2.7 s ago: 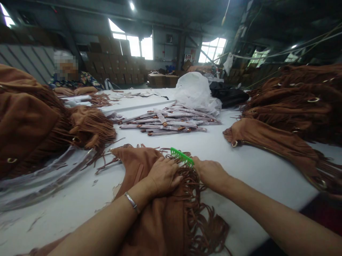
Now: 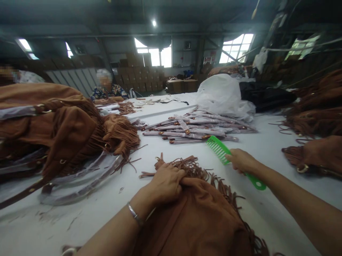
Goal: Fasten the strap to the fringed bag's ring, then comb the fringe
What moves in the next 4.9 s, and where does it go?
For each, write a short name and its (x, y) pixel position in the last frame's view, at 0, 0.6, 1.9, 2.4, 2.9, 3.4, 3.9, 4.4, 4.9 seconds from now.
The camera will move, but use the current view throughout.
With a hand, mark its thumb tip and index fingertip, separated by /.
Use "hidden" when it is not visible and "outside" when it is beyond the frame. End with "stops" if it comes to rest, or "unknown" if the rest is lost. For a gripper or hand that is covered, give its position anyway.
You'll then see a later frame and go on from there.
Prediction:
green wide-tooth comb: (231, 156) (222, 159) (216, 155) (203, 168) (194, 157) (211, 146) (226, 152) (235, 167) (235, 167)
brown suede fringed bag: (190, 224) (189, 225) (189, 224) (190, 226) (192, 219) (192, 218) (185, 226) (182, 246) (187, 248)
left hand: (178, 184)/(180, 181) (179, 184)/(182, 183) (177, 186)/(179, 185) (177, 185)/(179, 184) (180, 186)/(182, 182) (184, 182)/(185, 181) (179, 177)/(180, 175) (162, 162)/(165, 154) (177, 163)/(170, 162)
right hand: (224, 155)/(226, 160) (218, 160)/(222, 164) (222, 162)/(219, 162) (211, 170)/(211, 169) (195, 161)/(197, 161) (209, 148)/(211, 150) (221, 154)/(226, 161) (229, 164)/(233, 171) (227, 164)/(230, 170)

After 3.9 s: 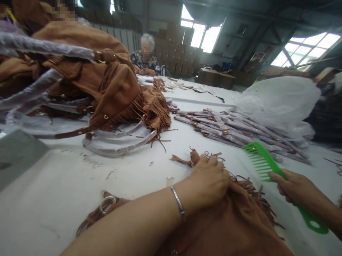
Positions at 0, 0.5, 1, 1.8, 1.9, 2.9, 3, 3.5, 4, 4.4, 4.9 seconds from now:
green wide-tooth comb: (278, 174) (289, 196) (287, 195) (288, 197) (286, 196) (267, 218) (265, 215) (267, 212) (303, 202) (335, 219) (321, 215)
brown suede fringed bag: (222, 231) outside outside outside outside outside outside outside outside outside outside
left hand: (223, 180)/(220, 178) (204, 157)/(207, 150) (219, 164)/(212, 160) (237, 178)/(239, 168) (262, 175)/(260, 161) (222, 182)/(227, 178) (221, 183)/(227, 181) (220, 182)/(227, 181) (211, 185)/(217, 188) (210, 185)/(215, 190) (212, 171)/(216, 172)
right hand: (267, 173)/(273, 183) (283, 189)/(283, 198) (279, 189)/(277, 195) (279, 190)/(280, 196) (278, 189)/(279, 195) (271, 221)/(265, 223) (273, 219)/(267, 219) (274, 212)/(271, 215) (295, 205)/(292, 208) (329, 214)/(323, 220) (320, 213)/(317, 219)

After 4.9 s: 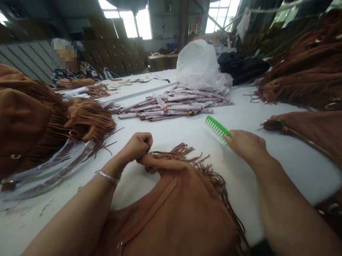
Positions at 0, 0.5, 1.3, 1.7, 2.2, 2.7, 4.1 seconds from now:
green wide-tooth comb: (229, 136) (215, 138) (203, 147) (223, 142) (222, 142) (218, 169) (161, 184)
brown suede fringed bag: (174, 220) (151, 208) (145, 208) (140, 211) (130, 204) (112, 192) (127, 154)
left hand: (143, 148)/(147, 147) (151, 135)/(153, 125) (164, 163)/(163, 162) (159, 160)/(158, 160) (145, 149)/(145, 149) (127, 141)/(124, 134) (131, 153)/(133, 150)
right hand: (226, 135)/(229, 140) (211, 138)/(210, 144) (198, 146)/(197, 150) (220, 139)/(221, 142) (216, 141)/(222, 148) (213, 175)/(216, 176) (158, 186)/(164, 189)

